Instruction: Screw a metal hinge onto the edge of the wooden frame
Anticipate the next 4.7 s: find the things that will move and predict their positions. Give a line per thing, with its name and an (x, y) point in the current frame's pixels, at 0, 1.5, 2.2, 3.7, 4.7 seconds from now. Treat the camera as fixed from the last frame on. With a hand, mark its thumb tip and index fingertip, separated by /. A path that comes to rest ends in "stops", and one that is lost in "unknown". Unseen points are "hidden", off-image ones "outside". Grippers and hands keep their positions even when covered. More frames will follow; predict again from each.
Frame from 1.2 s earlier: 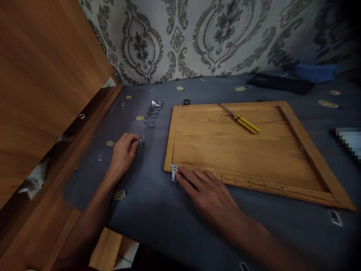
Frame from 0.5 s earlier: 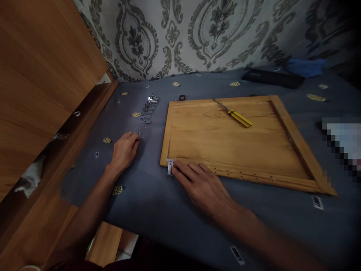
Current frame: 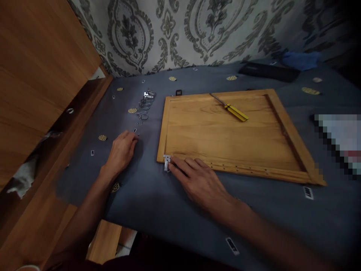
left hand: (136, 139)/(139, 142) (166, 155)/(168, 156) (168, 155)/(171, 158) (169, 155)/(169, 157) (172, 174)/(168, 157)

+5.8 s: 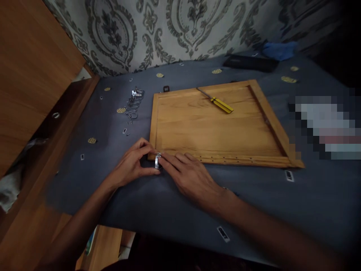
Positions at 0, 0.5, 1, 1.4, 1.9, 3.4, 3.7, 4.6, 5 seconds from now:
yellow and black screwdriver: (217, 102) (217, 102) (217, 102) (218, 101) (226, 98) (153, 131) (152, 135) (147, 139) (148, 140)
right hand: (168, 167)/(157, 160) (169, 175)/(162, 167) (246, 119)/(238, 108) (225, 110)/(225, 111) (253, 44)/(255, 69) (141, 133)/(160, 136) (135, 141)/(158, 137) (137, 149)/(148, 147) (131, 151)/(151, 141)

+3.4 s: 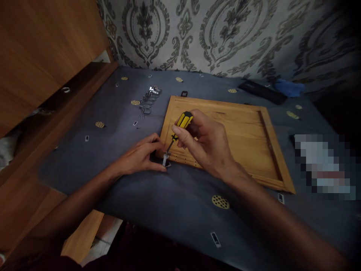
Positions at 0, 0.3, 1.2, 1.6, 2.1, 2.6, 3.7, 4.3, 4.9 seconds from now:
yellow and black screwdriver: (179, 128) (179, 131) (175, 134) (175, 135) (179, 133) (178, 131) (171, 137) (171, 136) (172, 134)
right hand: (168, 127)/(183, 135) (163, 133)/(182, 135) (164, 141)/(172, 142) (159, 142)/(174, 137) (162, 137)/(180, 136) (162, 137)/(181, 137) (159, 148)/(169, 144) (160, 146)/(170, 143) (162, 141)/(172, 142)

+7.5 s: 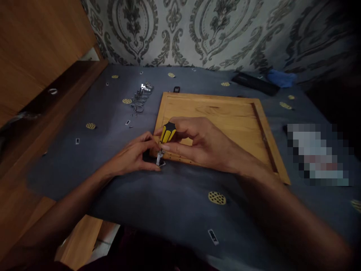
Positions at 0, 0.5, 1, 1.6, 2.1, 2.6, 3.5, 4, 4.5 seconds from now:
yellow and black screwdriver: (165, 138) (212, 110) (258, 136) (208, 132) (184, 136) (183, 135) (160, 133) (162, 133) (167, 130)
right hand: (154, 147)/(165, 148) (192, 110)/(209, 120) (243, 129)/(247, 138) (195, 131)/(205, 133) (169, 139)/(186, 140) (167, 139)/(183, 139) (146, 140)/(160, 142) (145, 137)/(166, 142) (153, 135)/(158, 128)

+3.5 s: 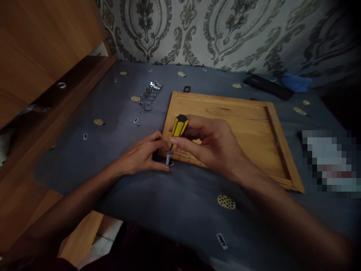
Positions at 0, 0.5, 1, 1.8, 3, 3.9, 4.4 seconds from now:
yellow and black screwdriver: (177, 132) (179, 133) (185, 130) (185, 135) (191, 132) (196, 135) (191, 165)
right hand: (162, 140)/(175, 142) (162, 137)/(181, 142) (170, 134)/(173, 127) (172, 144)/(183, 144) (173, 134)/(194, 139) (181, 134)/(196, 140) (178, 162)/(178, 168)

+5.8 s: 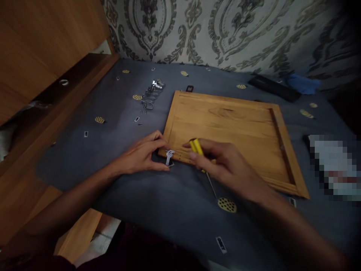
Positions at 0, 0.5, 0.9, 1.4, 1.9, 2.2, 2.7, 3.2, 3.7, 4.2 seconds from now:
yellow and black screwdriver: (200, 157) (204, 137) (198, 138) (183, 134) (184, 135) (178, 134) (184, 134) (182, 135) (186, 136) (195, 131)
right hand: (187, 152)/(189, 160) (191, 134)/(196, 141) (187, 136)/(192, 141) (165, 137)/(173, 142) (165, 142)/(185, 140) (169, 141)/(174, 143) (169, 137)/(187, 139) (165, 139)/(180, 136) (168, 134)/(202, 144) (173, 131)/(201, 140)

